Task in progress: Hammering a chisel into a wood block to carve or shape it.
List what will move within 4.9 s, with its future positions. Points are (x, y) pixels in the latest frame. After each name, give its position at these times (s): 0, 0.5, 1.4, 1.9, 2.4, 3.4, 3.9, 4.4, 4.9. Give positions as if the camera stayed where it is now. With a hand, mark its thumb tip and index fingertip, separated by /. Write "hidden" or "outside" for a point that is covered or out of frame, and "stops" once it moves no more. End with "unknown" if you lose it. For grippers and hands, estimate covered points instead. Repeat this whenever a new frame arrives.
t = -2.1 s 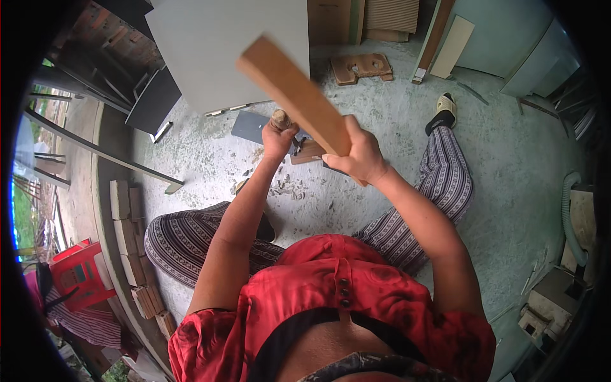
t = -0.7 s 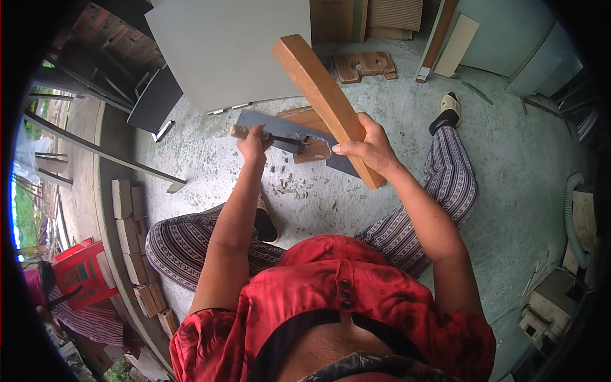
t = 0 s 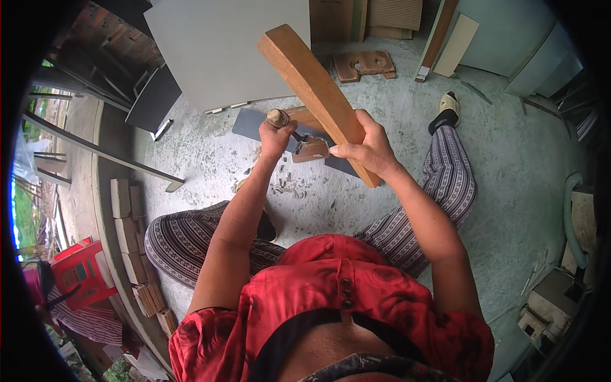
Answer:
long wooden block mallet: (323, 100) (311, 116) (330, 92) (335, 73) (318, 80) (319, 102) (323, 96) (324, 77) (317, 86)
right hand: (336, 151)/(342, 121) (334, 157)/(341, 130) (345, 146)/(352, 116) (348, 150)/(361, 107) (338, 152)/(349, 113) (338, 153)/(347, 125) (338, 147)/(346, 121) (341, 148)/(353, 107) (343, 150)/(353, 114)

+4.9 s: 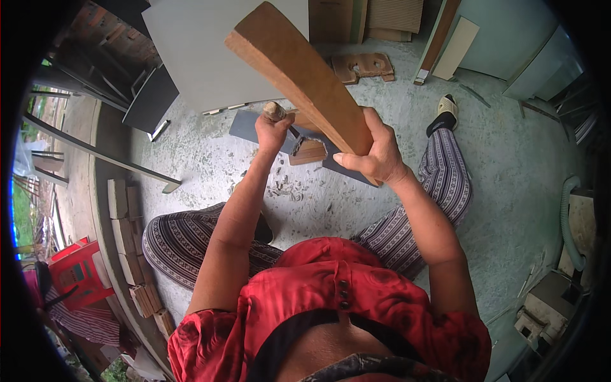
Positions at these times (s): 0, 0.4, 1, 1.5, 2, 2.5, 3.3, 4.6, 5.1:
long wooden block mallet: (313, 91) (302, 90) (324, 75) (330, 101) (347, 99) (342, 102) (298, 105) (337, 111) (340, 106)
wooden-handled chisel: (282, 120) (284, 123) (284, 123) (277, 124) (266, 123) (277, 126) (281, 126) (258, 143) (277, 122)
left hand: (291, 117)/(287, 118) (296, 120)/(291, 114) (297, 122)/(291, 116) (286, 119)/(280, 121) (274, 114)/(268, 114) (284, 119)/(279, 123) (292, 121)/(288, 118) (251, 130)/(247, 132) (285, 117)/(280, 117)
right hand: (339, 156)/(350, 119) (333, 158)/(344, 119) (332, 155)/(347, 113) (335, 148)/(346, 128) (345, 127)/(351, 121) (339, 136)/(346, 124) (327, 164)/(336, 129) (334, 142)/(342, 131) (339, 141)/(349, 127)

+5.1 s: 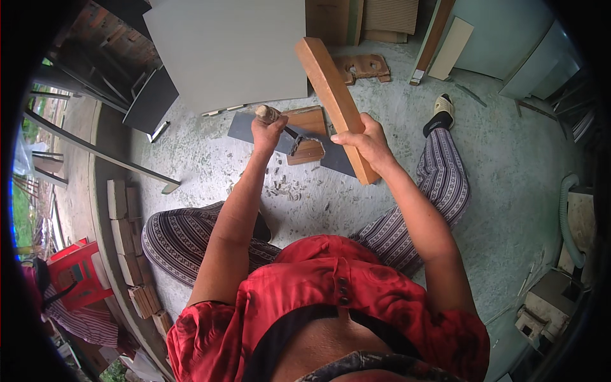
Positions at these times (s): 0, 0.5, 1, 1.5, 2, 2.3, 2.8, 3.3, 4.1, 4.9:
long wooden block mallet: (338, 105) (332, 93) (302, 100) (319, 109) (341, 108) (333, 109) (330, 81) (311, 77) (334, 75) (328, 108)
wooden-handled chisel: (277, 121) (286, 125) (286, 123) (280, 121) (265, 127) (279, 125) (284, 124) (284, 121) (291, 118) (293, 117)
left hand: (285, 117)/(280, 117) (296, 124)/(290, 121) (298, 123)/(294, 116) (291, 121)/(286, 119) (267, 117)/(262, 118) (289, 121)/(284, 122) (297, 123)/(290, 123) (296, 120)/(290, 118) (302, 122)/(295, 119) (304, 121)/(300, 116)
right hand: (336, 139)/(346, 126) (335, 141)/(346, 119) (329, 156)/(337, 126) (331, 154)/(341, 131) (340, 143)/(351, 129) (335, 146)/(348, 129) (336, 146)/(348, 115) (325, 157)/(338, 110) (340, 154)/(354, 117) (338, 154)/(346, 131)

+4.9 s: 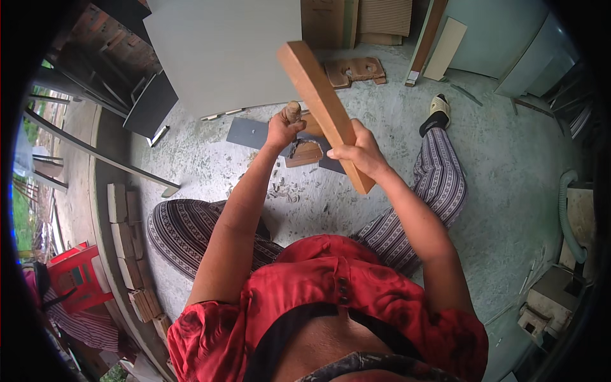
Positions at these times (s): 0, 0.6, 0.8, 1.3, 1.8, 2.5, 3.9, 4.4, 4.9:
long wooden block mallet: (327, 110) (330, 97) (329, 98) (320, 95) (308, 104) (308, 81) (352, 149) (344, 147) (321, 103)
wooden-handled chisel: (293, 119) (285, 122) (279, 125) (276, 133) (285, 129) (285, 126) (266, 130) (274, 132) (283, 128)
left hand: (303, 124)/(300, 118) (294, 120)/(290, 120) (290, 123)/(286, 122) (286, 132)/(282, 127) (298, 130)/(293, 124) (295, 126)/(291, 122) (268, 123)/(266, 127) (284, 130)/(279, 131) (293, 127)/(285, 127)
right hand: (336, 153)/(344, 131) (337, 147)/(346, 123) (336, 147)/(345, 123) (330, 149)/(339, 121) (326, 156)/(334, 126) (323, 159)/(333, 120) (360, 172)/(369, 147) (351, 170)/(360, 146) (335, 148)/(346, 117)

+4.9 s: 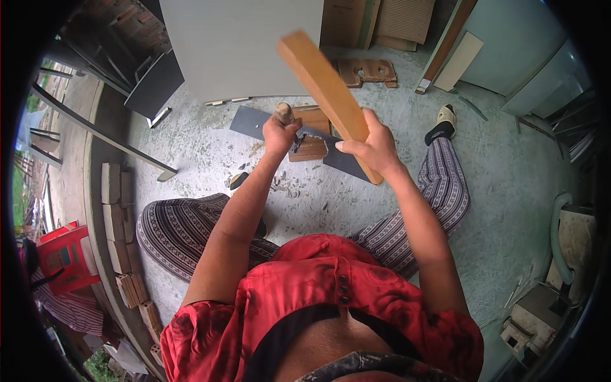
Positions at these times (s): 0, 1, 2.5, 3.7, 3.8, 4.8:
long wooden block mallet: (332, 100) (329, 110) (319, 116) (320, 93) (318, 88) (339, 70)
left hand: (299, 122)/(290, 121) (292, 121)/(286, 119) (302, 119)/(293, 113) (300, 117)/(294, 109) (303, 117)/(296, 109) (307, 117)/(299, 109)
right hand: (343, 148)/(356, 117) (341, 157)/(351, 134) (337, 160)/(347, 129) (341, 156)/(355, 117) (341, 155)/(354, 115) (339, 142)/(355, 110)

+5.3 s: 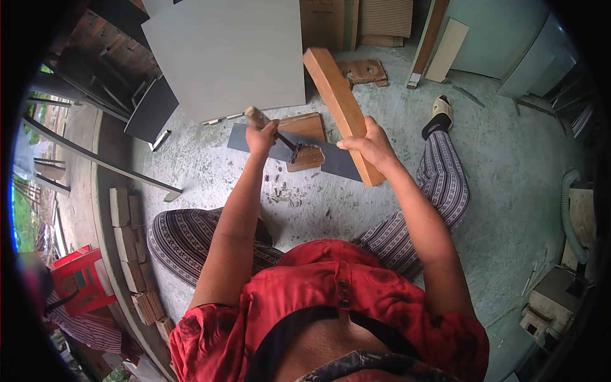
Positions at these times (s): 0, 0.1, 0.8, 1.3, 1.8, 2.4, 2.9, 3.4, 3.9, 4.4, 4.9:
long wooden block mallet: (345, 111) (349, 123) (338, 125) (327, 84) (335, 79) (316, 127) (353, 158) stops
wooden-handled chisel: (268, 127) (264, 132) (273, 128) (282, 125) (287, 121) (288, 128) (263, 135) (263, 158) (274, 125) (274, 133) (283, 135)
left hand: (276, 122)/(270, 124) (268, 124)/(263, 126) (283, 125)/(278, 128) (293, 124)/(285, 124) (299, 123)/(289, 116) (301, 124)/(291, 117) (268, 127)/(265, 129) (251, 148)/(253, 155) (277, 121)/(274, 122) (281, 130)/(277, 133) (292, 133)/(285, 134)
right hand: (342, 145)/(352, 128) (343, 149)/(355, 133) (337, 154)/(351, 136) (330, 152)/(344, 118) (331, 153)/(344, 122) (333, 162)/(343, 139) (351, 177)/(367, 160) (354, 189)/(367, 168) (355, 189)/(367, 165) stops

